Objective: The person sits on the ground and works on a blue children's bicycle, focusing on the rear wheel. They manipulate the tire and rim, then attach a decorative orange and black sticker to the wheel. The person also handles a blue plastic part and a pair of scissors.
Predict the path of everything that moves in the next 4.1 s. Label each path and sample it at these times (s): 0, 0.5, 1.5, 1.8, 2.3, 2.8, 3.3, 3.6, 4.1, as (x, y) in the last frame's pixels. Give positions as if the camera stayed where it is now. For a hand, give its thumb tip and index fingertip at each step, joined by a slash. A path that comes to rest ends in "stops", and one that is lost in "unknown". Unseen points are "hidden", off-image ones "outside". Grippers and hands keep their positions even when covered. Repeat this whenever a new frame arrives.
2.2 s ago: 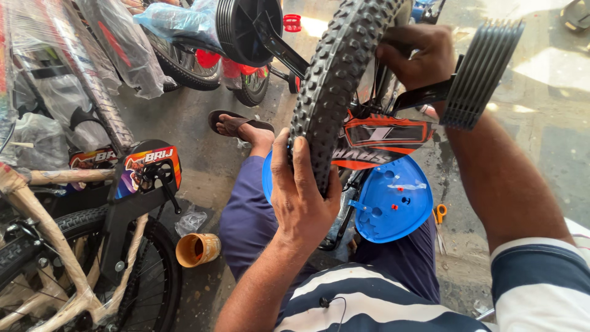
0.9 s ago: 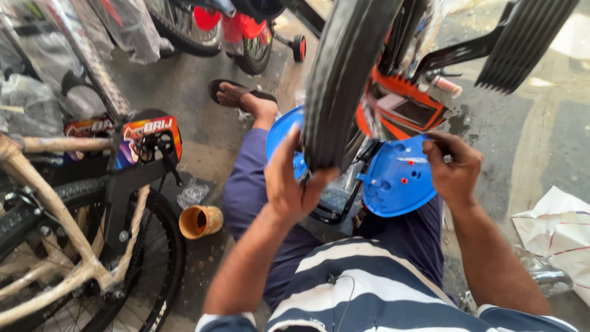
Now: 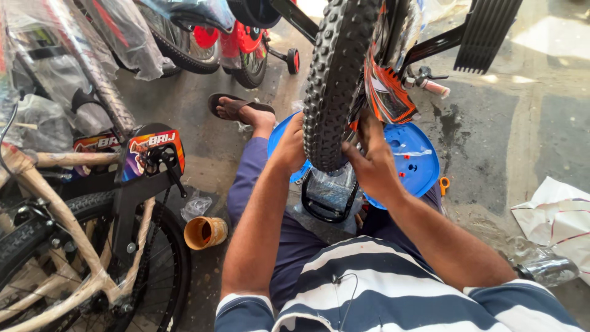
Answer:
black knobby bicycle wheel: (348, 69) (348, 69) (350, 75) (349, 72) (342, 70) (344, 68) (344, 68) (345, 68) (357, 60)
orange and black wheel sticker: (387, 95) (389, 96) (391, 98) (392, 96) (383, 93) (388, 88) (387, 78) (389, 74) (393, 73)
left hand: (321, 124)/(329, 116) (326, 124)/(333, 118) (335, 124)/(339, 118) (336, 128)/(332, 111) (336, 123)/(338, 110) (328, 123)/(329, 110) (329, 115)/(331, 105) (330, 115)/(329, 94) (321, 122)/(325, 111)
right hand: (347, 142)/(362, 108) (351, 128)/(351, 107) (354, 133)/(347, 113) (351, 132)/(349, 108) (353, 137)/(350, 105) (348, 143)/(359, 119) (347, 132)/(351, 118) (343, 132)/(347, 122) (374, 130)/(392, 122)

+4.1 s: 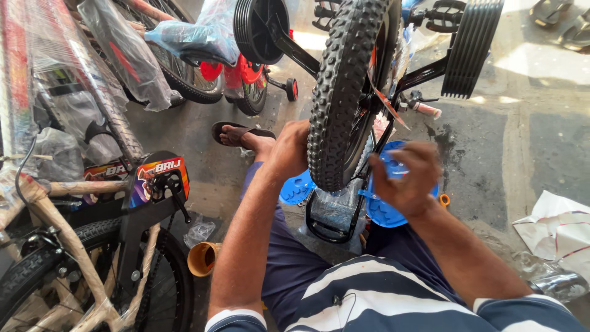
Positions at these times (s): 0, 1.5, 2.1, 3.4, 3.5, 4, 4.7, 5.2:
orange and black wheel sticker: (385, 100) (371, 100) (371, 92) (378, 88) (379, 79) (368, 89) (364, 78) (366, 76)
left hand: (321, 145)/(324, 134) (321, 151)/(323, 139) (322, 148)/(325, 137) (304, 28)/(355, 47) (307, 29)/(356, 45) (300, 40)/(336, 41) (322, 134)/(325, 122) (322, 133)/(324, 116)
right hand: (370, 152)/(387, 144) (370, 103)/(382, 98) (360, 95)/(381, 69) (378, 96)/(388, 83) (381, 91)/(395, 75) (366, 141)/(372, 134) (363, 114)/(353, 101) (347, 118)/(354, 114)

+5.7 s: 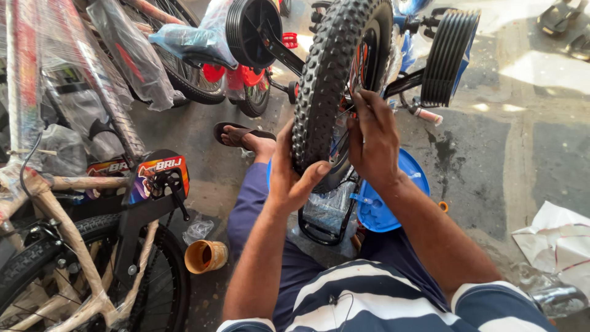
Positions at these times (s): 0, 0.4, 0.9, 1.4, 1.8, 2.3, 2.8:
black knobby bicycle wheel: (341, 92) (341, 92) (328, 117) stops
orange and black wheel sticker: (356, 78) (355, 73) (345, 130) stops
left hand: (322, 165)/(300, 122) (327, 166)/(301, 119) (316, 199)/(293, 179) (303, 215)/(279, 201) (309, 210)/(287, 195) (304, 204)/(292, 188) (306, 182)/(305, 167)
right hand: (355, 120)/(358, 96) (347, 125)/(365, 74) (391, 153)/(406, 134) (406, 169)/(410, 160) (380, 173)/(382, 165) (412, 201)/(416, 189) (410, 197)/(411, 181)

